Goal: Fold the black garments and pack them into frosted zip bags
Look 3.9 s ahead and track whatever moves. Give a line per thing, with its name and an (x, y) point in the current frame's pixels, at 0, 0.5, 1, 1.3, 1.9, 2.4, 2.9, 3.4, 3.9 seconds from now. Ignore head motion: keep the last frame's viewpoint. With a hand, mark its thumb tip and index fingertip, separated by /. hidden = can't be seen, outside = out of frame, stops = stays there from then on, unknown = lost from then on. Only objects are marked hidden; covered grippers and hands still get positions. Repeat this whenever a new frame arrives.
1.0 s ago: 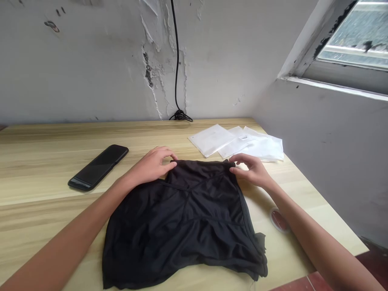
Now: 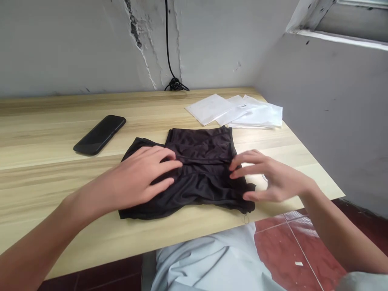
black fabric garment: (188, 182) (191, 178) (189, 174) (185, 168) (181, 164) (204, 159) (199, 157) (200, 150) (211, 147)
left hand: (172, 181)/(180, 171) (145, 183)/(155, 176) (194, 169)/(198, 152) (170, 168)/(172, 146) (131, 150)/(128, 150) (197, 163)/(199, 147) (166, 156)/(154, 168) (165, 151)/(156, 151) (219, 161)/(213, 148)
right hand: (242, 195)/(228, 181) (251, 169)/(252, 172) (208, 165)/(200, 151) (196, 172)/(189, 153) (210, 152)/(202, 144) (215, 144)/(209, 144) (218, 140)/(213, 144) (227, 129)/(223, 136) (226, 129)/(222, 135)

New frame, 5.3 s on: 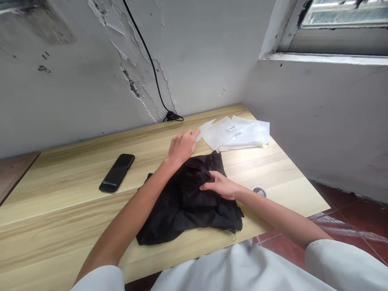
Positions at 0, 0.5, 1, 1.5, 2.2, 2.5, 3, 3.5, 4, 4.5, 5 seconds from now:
black fabric garment: (199, 184) (203, 188) (209, 192) (212, 191) (213, 185) (214, 178) (202, 180) (187, 190) (178, 191) (170, 192) (162, 192)
frosted zip bag: (203, 129) (173, 178) (173, 185) (189, 188) (210, 184) (210, 176) (194, 183) (187, 193) (183, 190) (185, 194) (160, 191)
left hand: (192, 141)/(198, 136) (181, 194)/(188, 195) (190, 197)/(196, 180) (201, 206)/(211, 194) (228, 210)/(230, 214) (228, 208)/(227, 207) (189, 203)/(193, 203) (161, 193)/(159, 191) (167, 188)/(170, 183) (164, 186)/(169, 185) (116, 174)/(122, 175)
right hand: (199, 189)/(200, 184) (199, 189)/(200, 184) (200, 181)/(202, 185) (206, 181)/(209, 181) (207, 173)/(207, 178) (216, 158)/(208, 167) (203, 179)/(207, 186) (194, 191)/(178, 182) (179, 212)/(171, 206) (166, 189)/(170, 192) (193, 194)/(194, 197)

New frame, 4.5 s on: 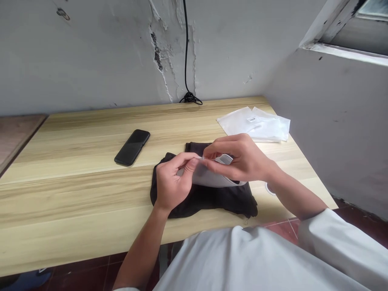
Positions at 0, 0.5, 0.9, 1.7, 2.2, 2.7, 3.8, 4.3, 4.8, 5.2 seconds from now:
black fabric garment: (193, 169) (184, 169) (200, 178) (201, 179) (201, 178) (202, 165) (198, 125) stops
black fabric garment: (200, 196) (200, 196) (200, 196) (200, 196) (200, 196) (200, 196) (212, 174) (206, 178) (202, 179) (203, 182)
frosted zip bag: (212, 172) (183, 167) (200, 177) (201, 177) (201, 178) (202, 164) (199, 123) stops
left hand: (197, 160)/(200, 161) (145, 142)/(149, 145) (181, 159)/(179, 149) (201, 172)/(202, 157) (206, 182)/(208, 164) (199, 167)/(213, 167) (204, 144)/(201, 142) (193, 166)/(191, 157) (188, 155)/(186, 154) (192, 182)/(197, 179)
right hand: (205, 162)/(206, 166) (223, 172)/(224, 175) (220, 163)/(215, 157) (200, 184)/(199, 162) (209, 169)/(205, 157) (227, 148)/(215, 152) (245, 142)/(243, 140) (229, 154)/(229, 139) (237, 150)/(237, 148) (246, 173)/(236, 166)

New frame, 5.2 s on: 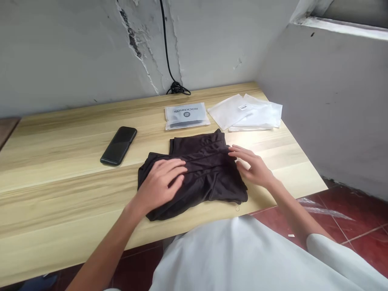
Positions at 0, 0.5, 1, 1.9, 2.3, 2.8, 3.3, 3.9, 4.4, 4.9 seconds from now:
black fabric garment: (194, 178) (194, 181) (195, 175) (192, 176) (196, 174) (204, 171) (204, 168) (197, 167) stops
frosted zip bag: (230, 112) (230, 112) (230, 112) (230, 112) (230, 112) (230, 112) (230, 112) (230, 112) (230, 112) (232, 120)
left hand: (183, 179)/(189, 175) (169, 213)/(177, 211) (167, 172)/(170, 173) (153, 184)/(147, 185) (167, 171)/(165, 176) (186, 178)/(185, 168) (180, 177)/(174, 178) (198, 172)/(198, 169) (203, 174)/(200, 159) (188, 168)/(182, 159)
right hand: (239, 165)/(228, 159) (249, 196)/(243, 196) (239, 158)/(239, 154) (234, 156)/(231, 148) (235, 154)/(231, 154) (233, 155)/(230, 156) (233, 154)/(229, 155) (234, 153)/(228, 155) (237, 134)/(236, 122) (233, 135)/(232, 135)

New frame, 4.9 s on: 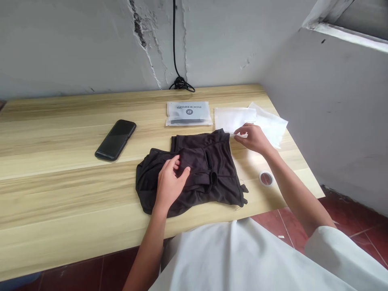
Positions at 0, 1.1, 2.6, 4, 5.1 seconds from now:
black fabric garment: (194, 166) (192, 166) (207, 164) (212, 179) (222, 178)
frosted zip bag: (235, 120) (226, 169) (215, 155) (213, 178) (223, 178)
left hand: (188, 167)/(182, 157) (187, 169)/(182, 159) (211, 164)/(209, 154) (220, 188)/(217, 168) (200, 172)/(197, 154)
right hand: (235, 136)/(234, 135) (252, 158)/(246, 166) (221, 178)/(213, 178) (227, 186)/(221, 171) (224, 179)/(222, 172)

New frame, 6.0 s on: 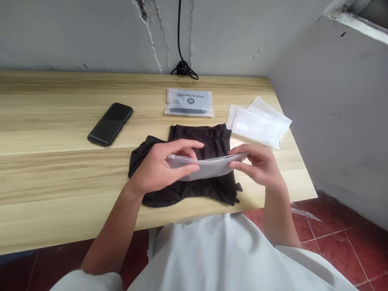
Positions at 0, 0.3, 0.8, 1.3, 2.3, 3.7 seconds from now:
black fabric garment: (205, 168) (206, 170) (214, 175) (185, 157) (208, 156) (182, 96)
frosted zip bag: (205, 167) (205, 168) (214, 174) (186, 155) (209, 156) (182, 93)
left hand: (198, 169)/(201, 147) (195, 161)/(189, 151) (207, 164)/(205, 158) (151, 133)/(134, 132) (233, 177)/(227, 143) (184, 95)/(185, 96)
right hand: (228, 165)/(228, 155) (230, 186)/(232, 177) (227, 178)/(226, 166) (240, 167)/(244, 175) (234, 145)/(214, 149) (227, 150)/(222, 150)

